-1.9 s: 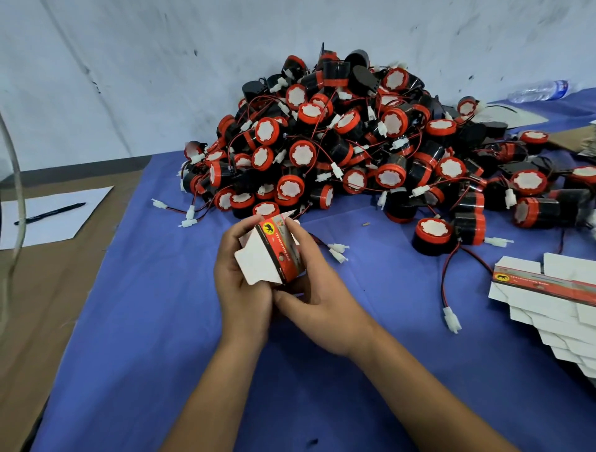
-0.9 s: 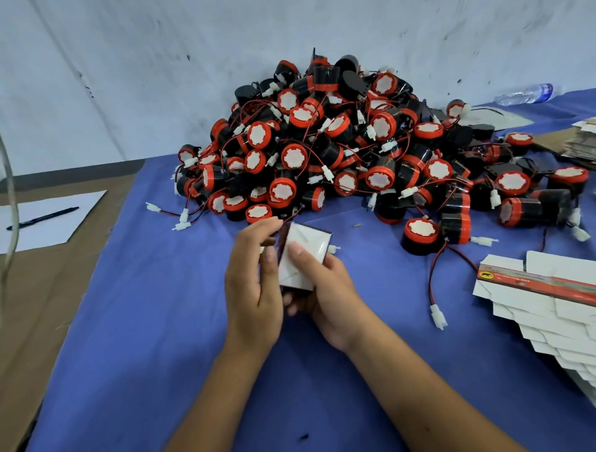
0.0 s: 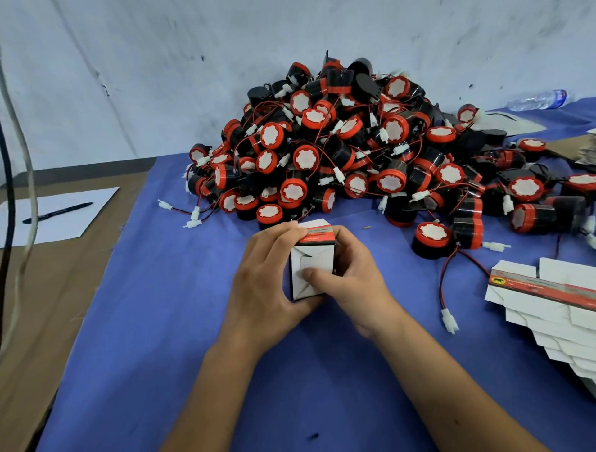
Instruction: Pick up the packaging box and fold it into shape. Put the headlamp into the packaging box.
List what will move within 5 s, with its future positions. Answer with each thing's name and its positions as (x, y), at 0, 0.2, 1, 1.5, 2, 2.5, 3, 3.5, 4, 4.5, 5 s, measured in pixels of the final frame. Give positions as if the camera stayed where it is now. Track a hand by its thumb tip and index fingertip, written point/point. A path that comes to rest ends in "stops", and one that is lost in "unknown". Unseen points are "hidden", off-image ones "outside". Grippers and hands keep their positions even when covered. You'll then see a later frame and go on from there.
red and white packaging box: (313, 261) (315, 262) (312, 260) (317, 264) (324, 251) (288, 256) (321, 253) (311, 246) (227, 251) (202, 248) (304, 261)
red and black headlamp with wire: hidden hidden hidden hidden hidden hidden hidden hidden hidden (260, 247) (347, 201)
left hand: (322, 285)/(303, 228) (327, 288)/(305, 232) (324, 291)/(305, 230) (330, 298)/(309, 232) (324, 267)/(308, 225) (277, 239)/(288, 243) (292, 244)/(310, 231) (292, 242)/(297, 227) (194, 260)/(195, 254) (173, 266)/(169, 257) (275, 246)/(282, 248)
right hand: (304, 272)/(306, 240) (304, 272)/(307, 239) (314, 267)/(311, 241) (322, 272)/(310, 243) (323, 266)/(318, 240) (288, 285)/(286, 265) (310, 264)/(308, 241) (306, 273)/(303, 266) (294, 234)/(293, 222) (251, 262)/(251, 226) (330, 215)/(344, 178)

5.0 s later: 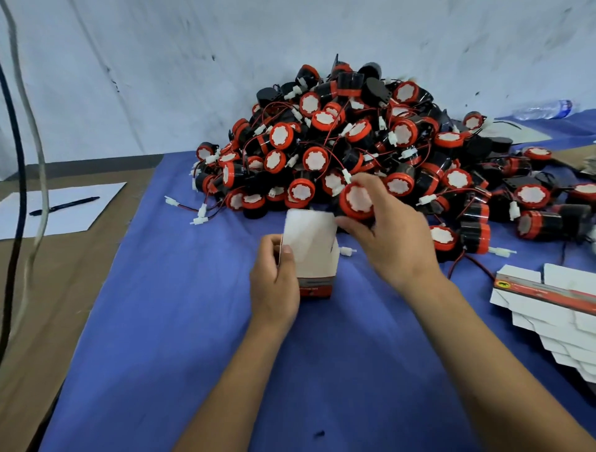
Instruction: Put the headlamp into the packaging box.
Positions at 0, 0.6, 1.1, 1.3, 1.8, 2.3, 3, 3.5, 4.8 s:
red and white packaging box: (312, 261) (298, 282) (305, 264) (315, 260) (303, 254) (302, 255) (317, 258) (320, 261) (312, 236)
red and black headlamp with wire: (357, 202) (296, 239) (307, 258) (307, 260) hidden hidden (328, 272) (323, 264) hidden
left hand: (284, 244)/(290, 247) (280, 243)/(297, 233) (302, 250)/(302, 242) (305, 255)/(299, 249) (332, 280)/(317, 244) (322, 278)/(306, 245) (316, 255)/(307, 244) (317, 254)/(305, 244) (302, 263)/(309, 254)
right hand: (340, 216)/(355, 179) (282, 258)/(295, 219) (318, 262)/(320, 241) (347, 268)/(357, 245) (317, 250)/(321, 250) (315, 255)/(314, 245) (320, 258)/(328, 261) (348, 227)/(347, 233) (291, 259)/(300, 276)

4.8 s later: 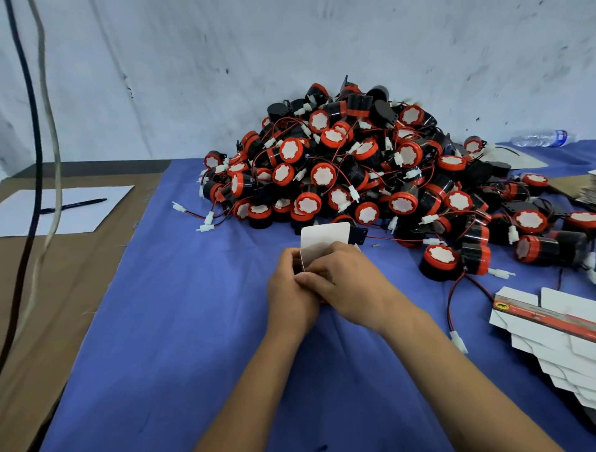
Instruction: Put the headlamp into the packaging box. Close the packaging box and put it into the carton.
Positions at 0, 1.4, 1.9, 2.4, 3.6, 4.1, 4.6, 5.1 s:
red and white packaging box: (319, 250) (317, 262) (331, 273) (327, 285) (326, 291) (317, 286) (319, 285) (304, 275)
left hand: (307, 276)/(315, 267) (334, 293)/(321, 268) (333, 296)/(322, 258) (309, 272)/(318, 258) (321, 311)/(319, 273) (323, 307)/(314, 265) (313, 286)/(314, 276) (302, 294)/(309, 277)
right hand: (298, 271)/(305, 288) (317, 280)/(319, 299) (375, 227)/(368, 227) (333, 269)/(324, 255) (331, 285)/(323, 266) (332, 286)/(316, 259) (332, 286)/(324, 277) (316, 302)/(311, 272)

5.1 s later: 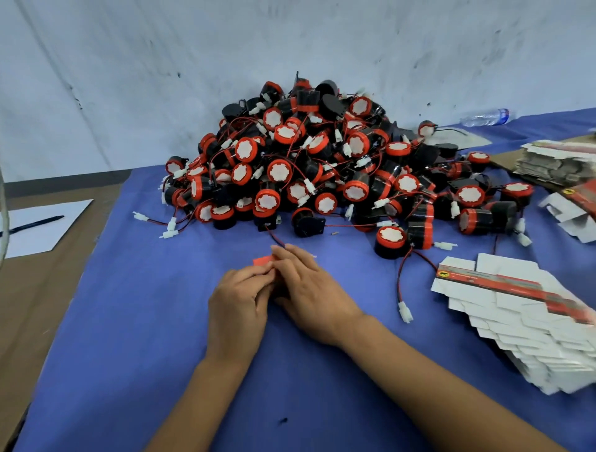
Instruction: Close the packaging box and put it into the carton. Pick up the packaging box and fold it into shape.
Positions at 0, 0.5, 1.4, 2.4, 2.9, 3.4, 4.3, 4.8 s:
red and white packaging box: (266, 267) outside hidden hidden hidden hidden hidden hidden
red and white packaging box: (498, 283) (498, 283) (498, 283) (468, 243) (266, 248) (261, 248) (259, 269) (261, 253)
left hand: (266, 285)/(271, 268) (578, 207)/outside outside (461, 243)/(479, 236) (256, 263)/(264, 239) (238, 258)/(261, 243) (253, 258)/(258, 242) (251, 254)/(274, 238)
right hand: (280, 291)/(274, 263) outside outside (452, 282)/(476, 222) (257, 253)/(287, 246) (276, 250)/(274, 244) (261, 251)/(263, 270) (254, 269)/(254, 248)

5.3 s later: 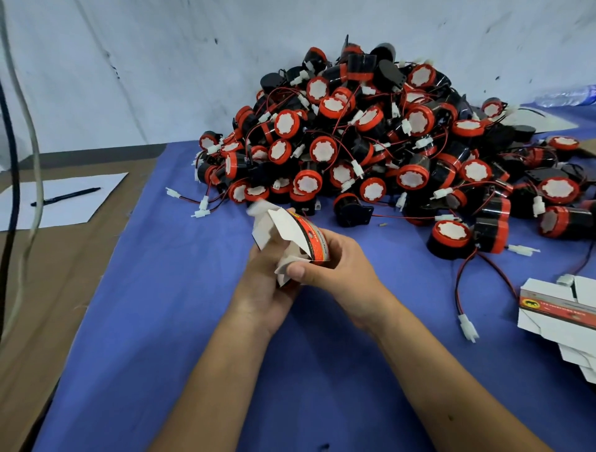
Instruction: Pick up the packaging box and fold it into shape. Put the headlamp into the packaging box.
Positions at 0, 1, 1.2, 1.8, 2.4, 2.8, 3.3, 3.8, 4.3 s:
red and white packaging box: (294, 242) (318, 236) (305, 241) (326, 239) (320, 246) (310, 249) (310, 257) (316, 232) (292, 251)
left hand: (290, 228)/(303, 223) (303, 234)/(315, 205) (289, 229)/(304, 216) (303, 272)/(311, 196) (320, 271)/(304, 210) (318, 271)/(302, 210) (315, 271)/(305, 214) (294, 230)/(291, 214) (265, 241)/(263, 228)
right hand: (284, 269)/(283, 243) (317, 232)/(324, 193) (302, 238)/(305, 203) (313, 231)/(326, 210) (314, 241)/(322, 210) (315, 248)/(320, 213) (312, 262)/(315, 221) (304, 272)/(283, 214) (365, 207)/(373, 189)

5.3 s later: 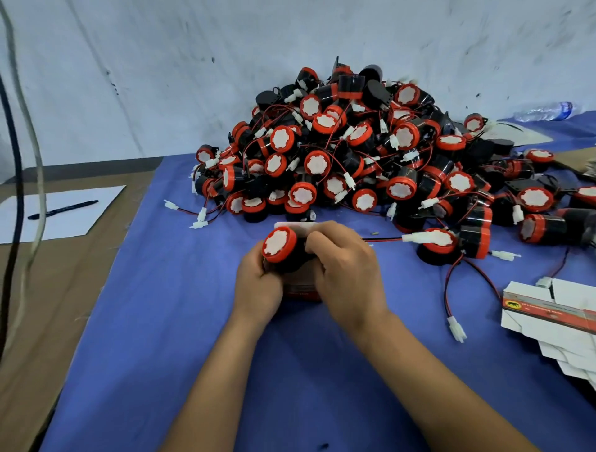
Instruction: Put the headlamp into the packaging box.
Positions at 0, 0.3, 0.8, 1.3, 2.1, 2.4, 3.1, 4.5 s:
red and white packaging box: (300, 278) (295, 275) (301, 267) (309, 264) (302, 252) (303, 246) (302, 247) (311, 255)
red and black headlamp with wire: (284, 248) (293, 249) (305, 260) (306, 267) hidden hidden hidden hidden
left hand: (282, 265)/(293, 243) (277, 271)/(291, 246) (281, 275)/(295, 249) (295, 265)/(293, 250) (311, 258)/(301, 251) (306, 266)/(301, 252) (311, 259)/(300, 252) (310, 272)/(304, 256)
right hand: (328, 254)/(316, 257) (307, 255)/(320, 268) (288, 267)/(316, 255) (345, 228)/(363, 193) (323, 247)/(316, 255) (310, 252)/(301, 251) (320, 249)/(307, 251) (304, 259)/(296, 258)

